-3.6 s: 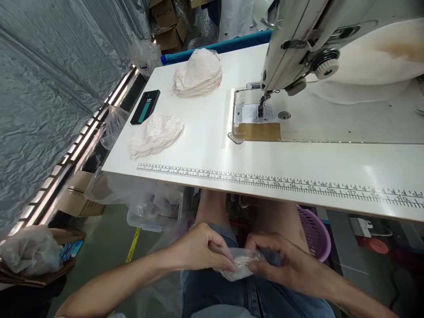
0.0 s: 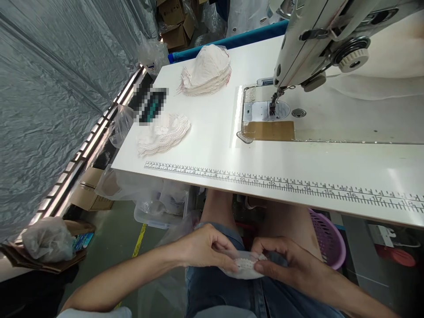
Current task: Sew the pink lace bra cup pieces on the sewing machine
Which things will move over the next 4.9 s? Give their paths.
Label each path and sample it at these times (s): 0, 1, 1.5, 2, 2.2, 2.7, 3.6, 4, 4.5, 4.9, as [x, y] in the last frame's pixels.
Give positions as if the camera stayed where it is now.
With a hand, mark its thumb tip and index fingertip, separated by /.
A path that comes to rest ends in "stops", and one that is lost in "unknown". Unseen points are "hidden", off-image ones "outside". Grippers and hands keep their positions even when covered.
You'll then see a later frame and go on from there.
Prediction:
pink lace bra cup with mesh lining: [244, 265] [243, 263] [242, 263] [239, 260] [241, 259] [243, 244] [295, 259] [288, 273] stops
left hand: [244, 273]/[245, 265] [242, 249]/[235, 262] [244, 252]/[236, 263] [241, 248]/[236, 260] [240, 250]/[236, 259] [237, 228]/[225, 234] [337, 259]/[293, 246] [345, 270]/[298, 262] [349, 276]/[304, 270] [338, 273]/[300, 267]
right hand: [252, 263]/[259, 272] [256, 262]/[261, 269] [254, 258]/[258, 267] [255, 256]/[252, 243] [255, 265]/[260, 256] [273, 252]/[285, 263] [316, 250]/[293, 243] [320, 261]/[305, 259] [321, 267]/[306, 265] [318, 268]/[308, 264]

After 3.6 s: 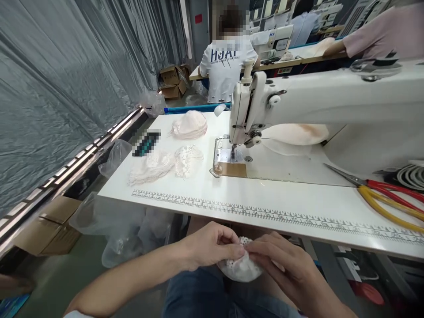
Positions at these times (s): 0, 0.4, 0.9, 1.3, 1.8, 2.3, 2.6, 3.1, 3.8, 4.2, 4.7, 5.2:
pink lace bra cup with mesh lining: [240, 264] [238, 280] [242, 285] [241, 284] [252, 269] [252, 272] [249, 278] [248, 273] [250, 185] [238, 178] [238, 160] [237, 157]
left hand: [255, 253]/[241, 255] [262, 263]/[246, 271] [267, 269]/[251, 278] [265, 271]/[249, 277] [253, 254]/[246, 264] [260, 262]/[253, 270] [262, 262]/[252, 272] [261, 269]/[252, 273] [239, 175]/[237, 177] [232, 171]/[233, 170] [229, 161]/[231, 162] [229, 158]/[233, 160]
right hand: [254, 257]/[241, 253] [258, 266]/[250, 267] [262, 275]/[254, 275] [261, 275]/[253, 273] [273, 279]/[277, 295] [285, 286]/[273, 275] [263, 271]/[258, 273] [340, 298]/[318, 287] [266, 165]/[262, 166] [239, 180]/[239, 173] [239, 166]/[235, 154] [243, 166]/[238, 156]

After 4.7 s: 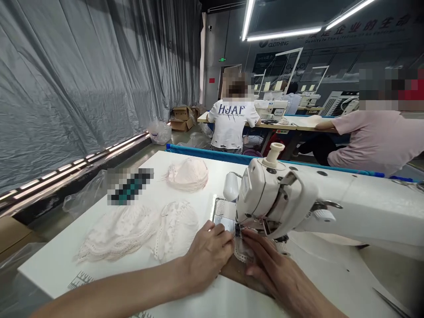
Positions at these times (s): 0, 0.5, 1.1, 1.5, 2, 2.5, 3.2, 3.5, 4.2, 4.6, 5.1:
pink lace bra cup with mesh lining: [242, 249] [241, 243] [244, 243] [246, 244] [247, 243] [249, 242] [250, 245] [249, 242] [250, 241] [248, 240] [248, 237]
left hand: [229, 246]/[232, 248] [230, 244]/[235, 245] [229, 248]/[236, 252] [230, 244]/[233, 249] [236, 257]/[231, 258] [232, 257]/[232, 262] [237, 266]/[240, 258] [236, 262]/[239, 258] [234, 262]/[241, 257] [233, 258]/[243, 254] [232, 250]/[243, 242]
right hand: [244, 264]/[238, 235] [251, 265]/[243, 241] [248, 277]/[242, 259] [255, 268]/[244, 264] [253, 265]/[245, 264] [246, 281]/[238, 267] [245, 290]/[237, 269] [245, 289]/[240, 258] [243, 294]/[241, 261] [243, 285]/[242, 256] [244, 282]/[242, 249]

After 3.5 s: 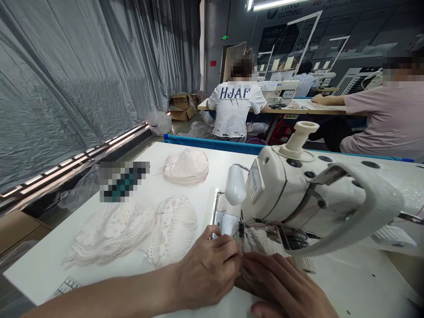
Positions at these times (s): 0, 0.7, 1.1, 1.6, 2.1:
left hand: [240, 268]/[244, 262] [238, 267]/[247, 261] [237, 263]/[248, 257] [235, 253]/[249, 244] [236, 252]/[241, 245]
right hand: [251, 300]/[245, 262] [249, 306]/[246, 264] [249, 295]/[247, 257] [250, 292]/[247, 250] [252, 287]/[249, 255]

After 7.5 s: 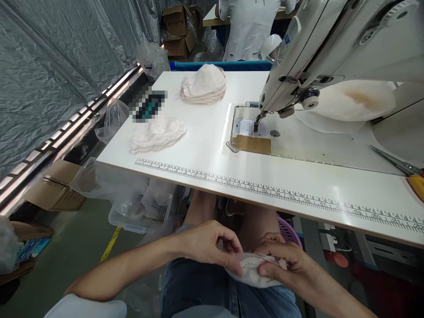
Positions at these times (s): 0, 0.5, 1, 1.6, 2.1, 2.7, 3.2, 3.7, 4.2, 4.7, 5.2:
pink lace bra cup with mesh lining: [253, 269] [249, 268] [245, 270] [246, 267] [247, 269] [244, 271] [239, 272] [242, 269] [240, 263] [238, 267] [238, 269]
left hand: [249, 274]/[244, 263] [245, 292]/[244, 269] [236, 272]/[238, 273] [234, 281]/[240, 269] [246, 281]/[235, 273] [248, 278]/[234, 270] [249, 279]/[239, 269] [246, 274]/[238, 264] [240, 265]/[236, 262] [235, 279]/[235, 268] [232, 286]/[234, 272]
right hand: [253, 263]/[253, 271] [258, 260]/[260, 275] [260, 262]/[258, 275] [258, 264]/[257, 276] [250, 273]/[252, 275] [247, 272]/[248, 277] [243, 267]/[248, 280] [246, 264]/[247, 273] [244, 261]/[243, 266] [247, 260]/[250, 269] [244, 274]/[244, 277]

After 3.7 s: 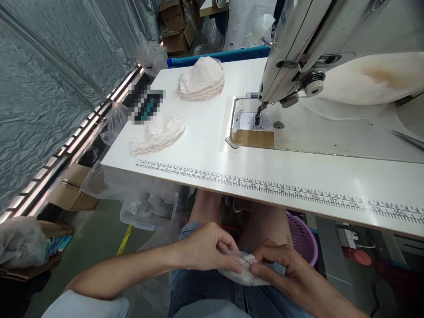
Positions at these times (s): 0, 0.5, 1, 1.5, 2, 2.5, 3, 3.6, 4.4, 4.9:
pink lace bra cup with mesh lining: [244, 269] [243, 263] [240, 267] [240, 269] [234, 271] [231, 271] [234, 266] [232, 265] [236, 271] [236, 271]
left hand: [247, 275]/[241, 264] [242, 265]/[238, 262] [235, 279]/[237, 267] [233, 286]/[236, 271] [225, 274]/[229, 272] [226, 265]/[233, 265] [220, 275]/[226, 268] [230, 274]/[226, 269] [239, 276]/[234, 271] [239, 275]/[232, 273]
right hand: [249, 264]/[250, 273] [247, 261]/[247, 265] [249, 260]/[253, 269] [246, 274]/[247, 277] [245, 266]/[248, 272] [245, 264]/[247, 271] [246, 262]/[249, 269] [238, 264]/[245, 272] [238, 268]/[244, 275] [240, 268]/[242, 277]

